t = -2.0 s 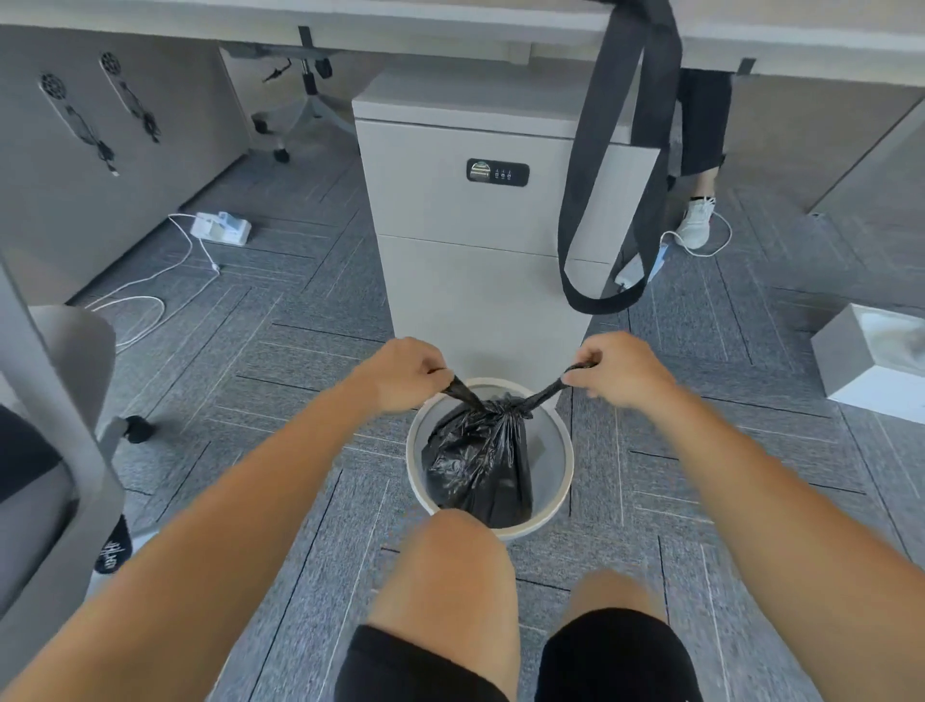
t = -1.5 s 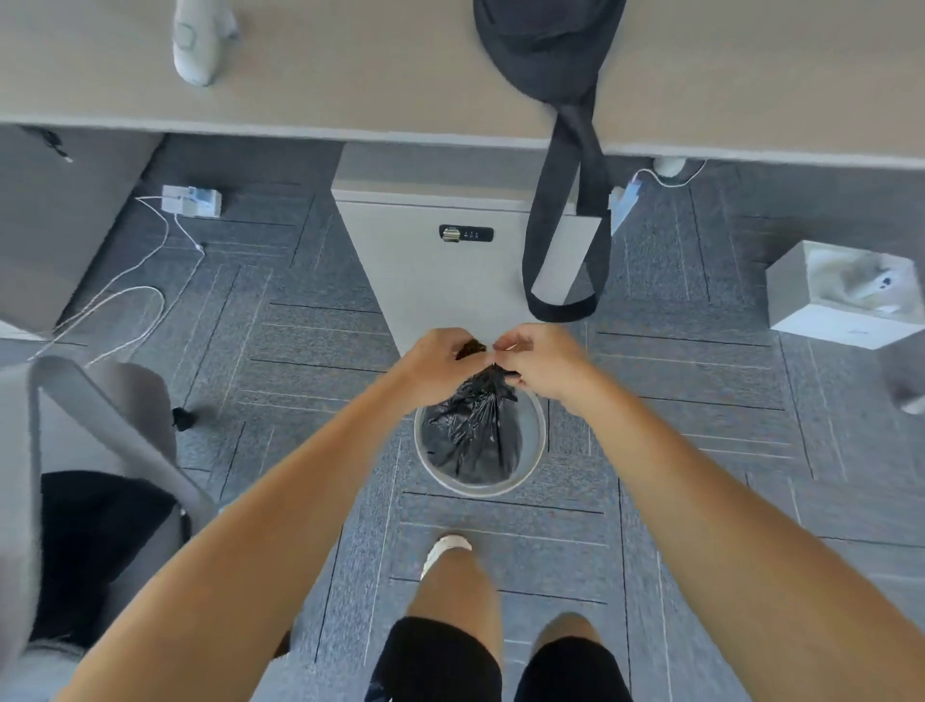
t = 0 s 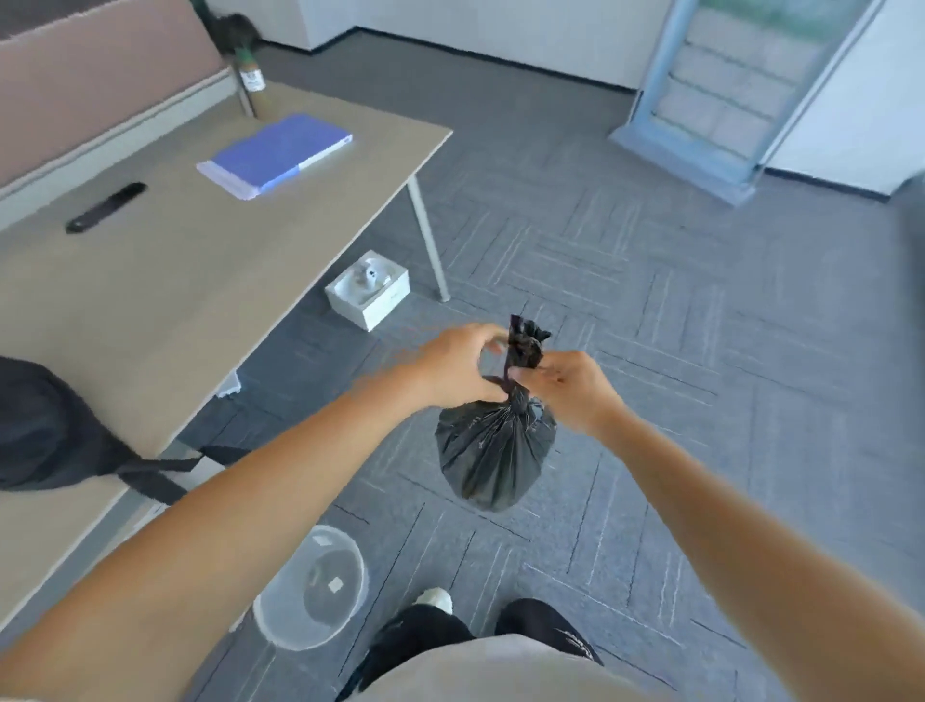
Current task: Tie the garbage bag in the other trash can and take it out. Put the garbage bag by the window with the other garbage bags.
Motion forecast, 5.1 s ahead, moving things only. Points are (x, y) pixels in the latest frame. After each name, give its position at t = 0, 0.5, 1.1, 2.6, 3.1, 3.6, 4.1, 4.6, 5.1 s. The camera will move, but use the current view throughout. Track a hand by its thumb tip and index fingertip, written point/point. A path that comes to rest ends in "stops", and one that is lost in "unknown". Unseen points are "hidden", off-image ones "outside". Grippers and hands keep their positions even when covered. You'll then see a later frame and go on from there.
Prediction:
small black garbage bag: (496, 450) (667, 515) outside hidden hidden outside outside outside outside
left hand: (509, 397)/(509, 341) (803, 560)/(800, 505) outside unknown
right hand: (514, 372)/(539, 395) (834, 500)/(844, 536) outside unknown

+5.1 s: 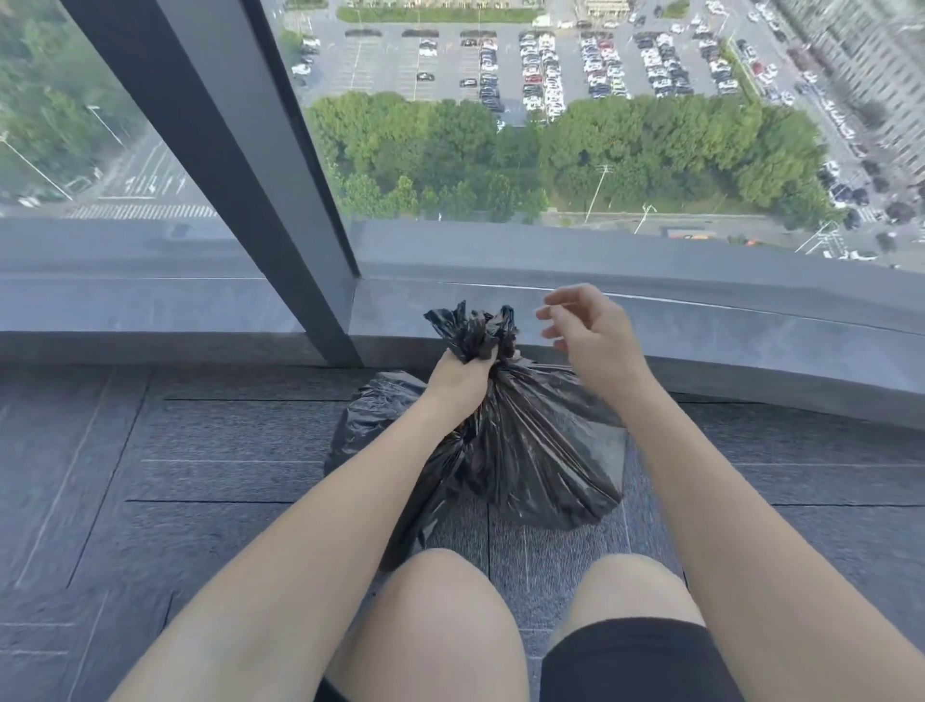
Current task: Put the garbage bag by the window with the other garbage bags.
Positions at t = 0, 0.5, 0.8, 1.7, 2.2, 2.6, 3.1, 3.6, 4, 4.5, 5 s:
small black garbage bag: (387, 441) (369, 459) (337, 441) hidden hidden hidden hidden hidden hidden hidden hidden
wide black garbage bag: (549, 441) (543, 440) (520, 442) hidden hidden hidden hidden hidden hidden hidden hidden
left hand: (495, 341)/(497, 334) (479, 351)/(467, 387) (490, 328)/(465, 368) unknown
right hand: (550, 313)/(539, 307) (433, 425)/(450, 390) (438, 395)/(428, 383) unknown

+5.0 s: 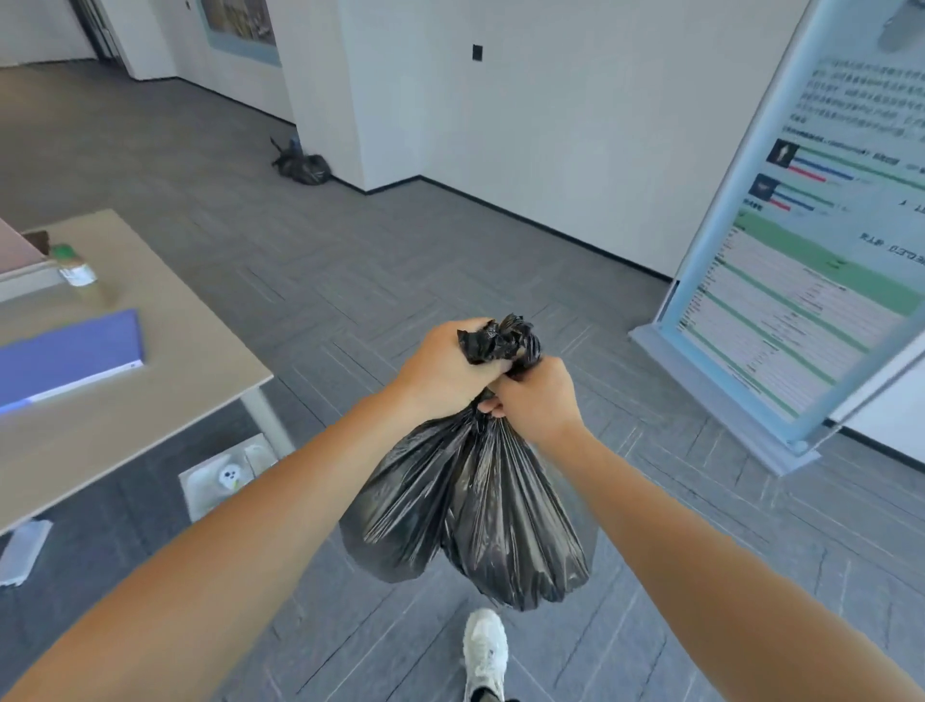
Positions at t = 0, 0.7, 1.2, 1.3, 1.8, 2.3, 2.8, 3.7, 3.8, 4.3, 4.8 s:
small black garbage bag: (400, 507) (361, 229) (328, 162) (325, 153) (309, 120) (284, 103) (273, 81) (278, 74) (282, 78) (298, 95) (314, 131)
wide black garbage bag: (517, 524) (431, 281) (381, 201) (375, 191) (353, 148) (323, 126) (304, 104) (306, 101) (308, 100) (324, 127) (331, 161)
left hand: (505, 360)/(507, 346) (403, 163)/(397, 164) (359, 106)/(352, 108) (358, 104)/(350, 106) (321, 76)/(318, 80) (296, 66)/(296, 60) (280, 51)/(281, 43) (295, 70)/(293, 71) (299, 71)/(297, 77) (313, 95)/(311, 98) (325, 132)/(325, 134)
right hand: (497, 376)/(488, 388) (401, 185)/(403, 194) (358, 127)/(356, 129) (354, 124)/(351, 121) (321, 90)/(316, 85) (299, 74)/(302, 81) (281, 59)/(284, 66) (289, 60)/(292, 60) (293, 61)/(297, 58) (313, 87)/(317, 96) (327, 126)/(327, 131)

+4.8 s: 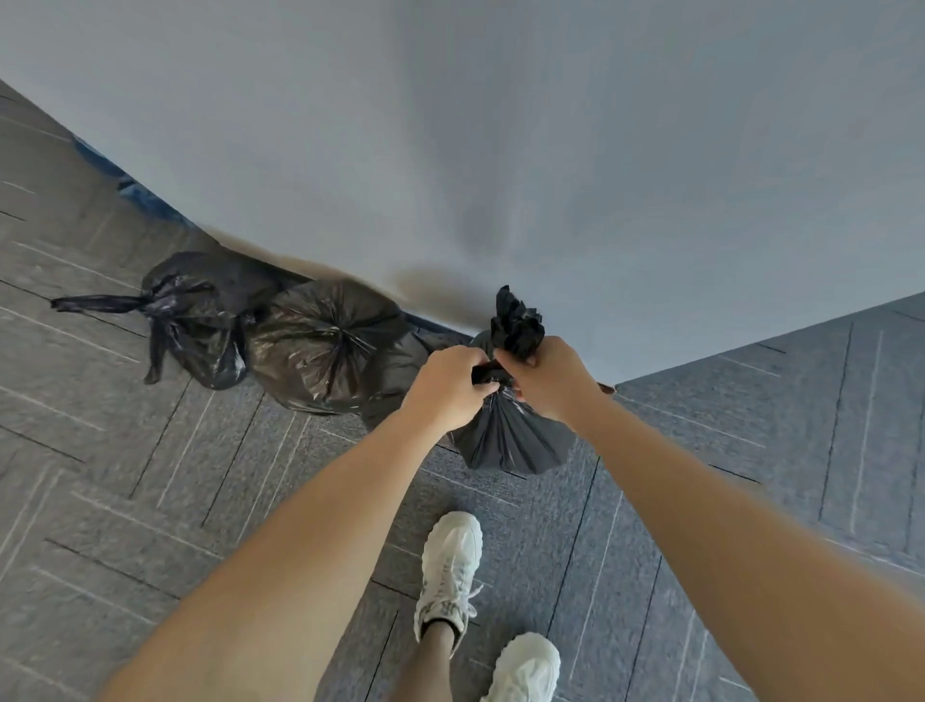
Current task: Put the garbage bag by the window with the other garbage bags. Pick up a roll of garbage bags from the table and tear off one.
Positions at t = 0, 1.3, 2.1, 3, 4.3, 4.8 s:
small black garbage bag: (405, 384) (486, 605) hidden hidden hidden hidden
wide black garbage bag: (516, 427) (532, 412) (532, 412) hidden hidden hidden
left hand: (495, 379)/(487, 377) (626, 525)/(631, 475) unknown
right hand: (498, 347)/(517, 378) outside unknown

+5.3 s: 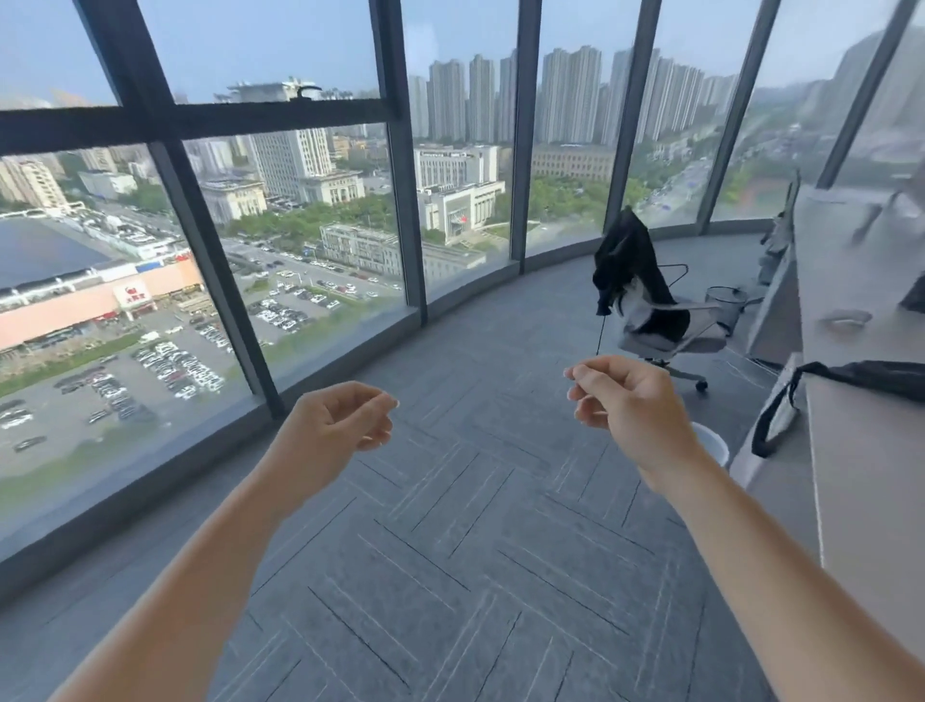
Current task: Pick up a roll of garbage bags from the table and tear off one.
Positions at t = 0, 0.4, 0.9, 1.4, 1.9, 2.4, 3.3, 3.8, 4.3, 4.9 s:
left hand: (392, 399)/(400, 411) (443, 256)/(456, 278) (517, 212)/(522, 222) (539, 183)/(541, 188) (557, 174)/(557, 175) (595, 160)/(596, 163) (679, 160)/(679, 159) (735, 163)/(735, 163) (790, 166)/(788, 166) (871, 201)/(868, 202)
right hand: (577, 368)/(564, 378) (547, 256)/(538, 262) (588, 214)/(582, 218) (588, 183)/(582, 185) (590, 170)/(586, 171) (620, 165)/(617, 167) (691, 160)/(689, 162) (745, 166)/(743, 167) (789, 167)/(785, 168) (882, 215)/(891, 219)

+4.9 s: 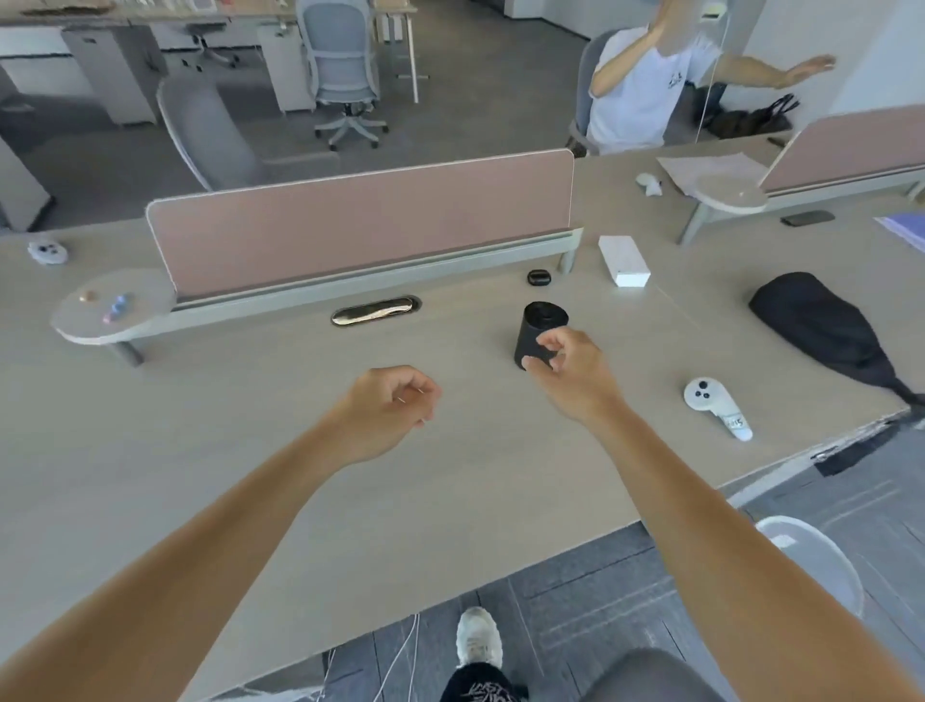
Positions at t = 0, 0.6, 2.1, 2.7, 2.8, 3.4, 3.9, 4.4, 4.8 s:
roll of black garbage bags: (538, 334) (535, 337) (265, 415) (250, 407) (249, 414) (231, 408) (237, 397) (247, 381) (228, 392)
left hand: (433, 395)/(437, 401) (496, 346)/(500, 347) (199, 374)/(267, 372) (206, 366)/(259, 375) (213, 370)/(265, 381) (172, 364)/(258, 357) (197, 368)/(261, 361) (198, 344)/(268, 337) (149, 350)/(249, 359)
right hand: (527, 359)/(535, 342) (532, 341)/(540, 303) (309, 322)/(295, 344) (407, 261)/(390, 270) (399, 294)/(407, 290) (262, 348)/(312, 366) (385, 236)/(395, 240) (259, 331)/(276, 358) (282, 300)/(302, 326)

